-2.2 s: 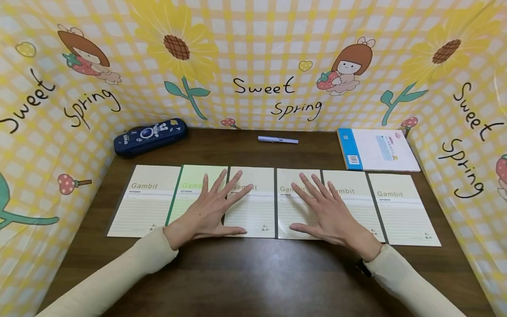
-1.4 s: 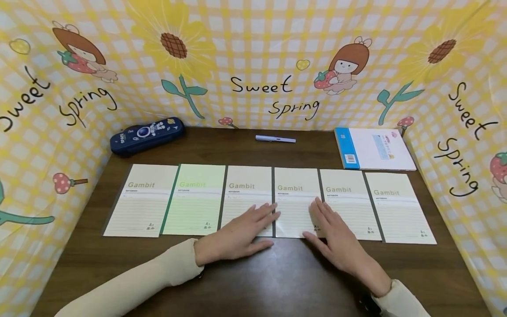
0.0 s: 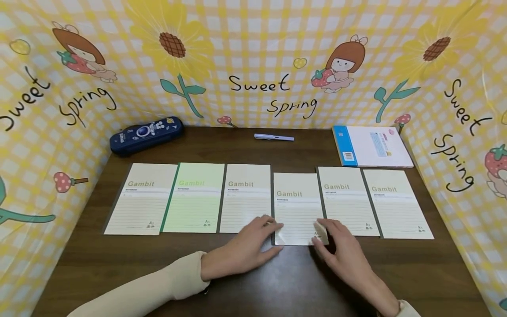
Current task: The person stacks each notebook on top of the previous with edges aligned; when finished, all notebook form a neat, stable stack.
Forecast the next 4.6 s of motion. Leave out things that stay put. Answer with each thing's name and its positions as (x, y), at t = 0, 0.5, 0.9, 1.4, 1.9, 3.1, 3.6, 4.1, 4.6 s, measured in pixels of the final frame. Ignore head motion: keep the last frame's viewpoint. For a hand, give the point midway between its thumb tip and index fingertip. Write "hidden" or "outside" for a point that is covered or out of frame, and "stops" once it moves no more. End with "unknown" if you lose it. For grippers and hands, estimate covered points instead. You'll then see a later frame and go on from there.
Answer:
cream Gambit notebook: (299, 208) (299, 208) (299, 208) (298, 208) (286, 202) (246, 197) stops
left hand: (274, 234) (266, 223) (265, 221) (264, 217) (252, 214) (214, 210) (214, 208) (212, 208) (192, 214)
right hand: (305, 229) (316, 233) (316, 232) (315, 232) (300, 226) (261, 222) (260, 222) (261, 213) (231, 235)

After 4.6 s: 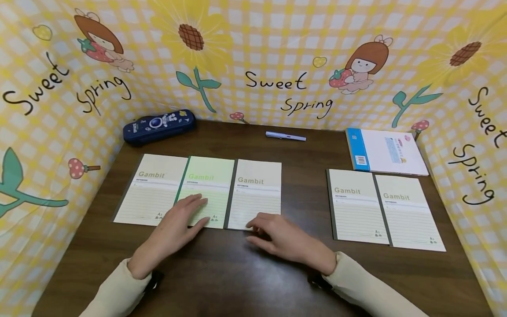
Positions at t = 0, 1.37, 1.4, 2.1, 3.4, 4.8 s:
green Gambit notebook: (205, 190) (201, 204) (201, 204) (201, 205) (201, 206) (196, 207)
left hand: (201, 209) (196, 235) (196, 236) (175, 225) (160, 222) (156, 223)
right hand: (239, 232) (204, 259) (204, 259) (215, 247) (219, 239) (209, 242)

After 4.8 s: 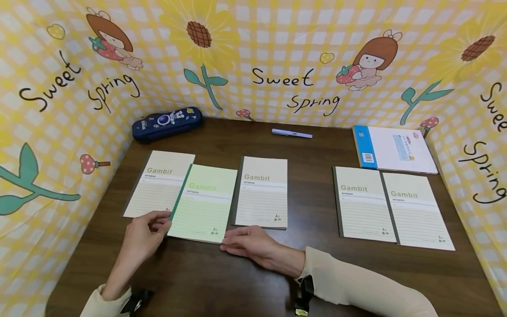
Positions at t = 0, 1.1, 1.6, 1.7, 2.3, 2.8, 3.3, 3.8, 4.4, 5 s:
green Gambit notebook: (203, 203) (197, 192) (235, 183) (242, 183) (270, 186) (270, 188) (267, 190) stops
left hand: (164, 218) (156, 210) (194, 199) (201, 199) (229, 205) (230, 208) (229, 209) (222, 204) (164, 192) (128, 190)
right hand: (216, 237) (214, 222) (246, 215) (253, 215) (280, 214) (280, 216) (278, 217) (273, 210) (217, 226) (185, 218)

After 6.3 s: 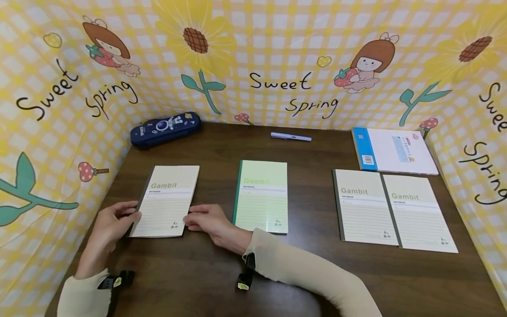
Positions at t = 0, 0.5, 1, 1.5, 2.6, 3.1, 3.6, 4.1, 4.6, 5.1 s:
cream Gambit notebook: (165, 201) (164, 201) (181, 192) (223, 187) (268, 195) (266, 196) (267, 196) (276, 195) stops
left hand: (133, 206) (133, 208) (150, 199) (188, 193) (231, 202) (229, 202) (230, 200) (256, 198) (308, 224) (337, 246)
right hand: (179, 213) (180, 212) (197, 204) (238, 200) (279, 210) (276, 211) (276, 210) (302, 213) (351, 221) (367, 235)

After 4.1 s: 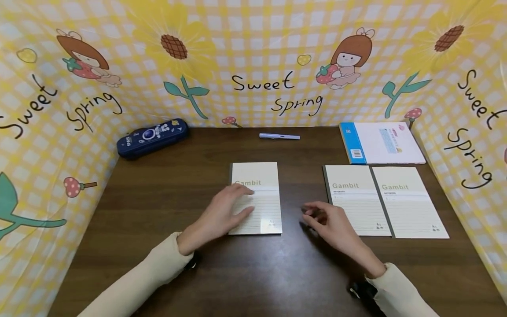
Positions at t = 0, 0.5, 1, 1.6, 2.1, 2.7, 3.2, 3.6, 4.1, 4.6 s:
cream Gambit notebook: (355, 199) (355, 199) (356, 198) (347, 200) (332, 202) (331, 202) (336, 211) (337, 212) (320, 203) (287, 195)
left hand: (246, 200) (300, 223) (330, 243) (320, 247) (309, 247) (307, 211) (304, 215) (302, 219) (283, 211) (251, 206)
right hand: (294, 212) (342, 217) (359, 229) (347, 234) (336, 234) (348, 212) (349, 218) (350, 217) (333, 208) (300, 201)

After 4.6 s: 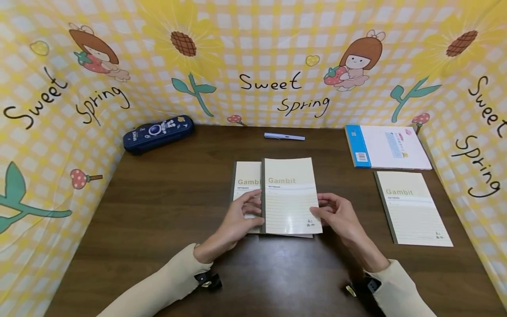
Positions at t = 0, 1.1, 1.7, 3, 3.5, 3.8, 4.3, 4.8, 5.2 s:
cream Gambit notebook: (290, 195) (257, 195) (256, 196) (259, 192) stops
cream Gambit notebook: (412, 208) (412, 208) (412, 208) (412, 208) (412, 208) (412, 208) (411, 205) (407, 207) (384, 209)
left hand: (254, 205) (224, 202) (224, 202) (283, 204) (338, 224) (366, 225) (393, 236) (382, 242) (359, 246)
right hand: (303, 202) (270, 204) (270, 207) (321, 214) (363, 218) (392, 220) (408, 228) (401, 232) (381, 236)

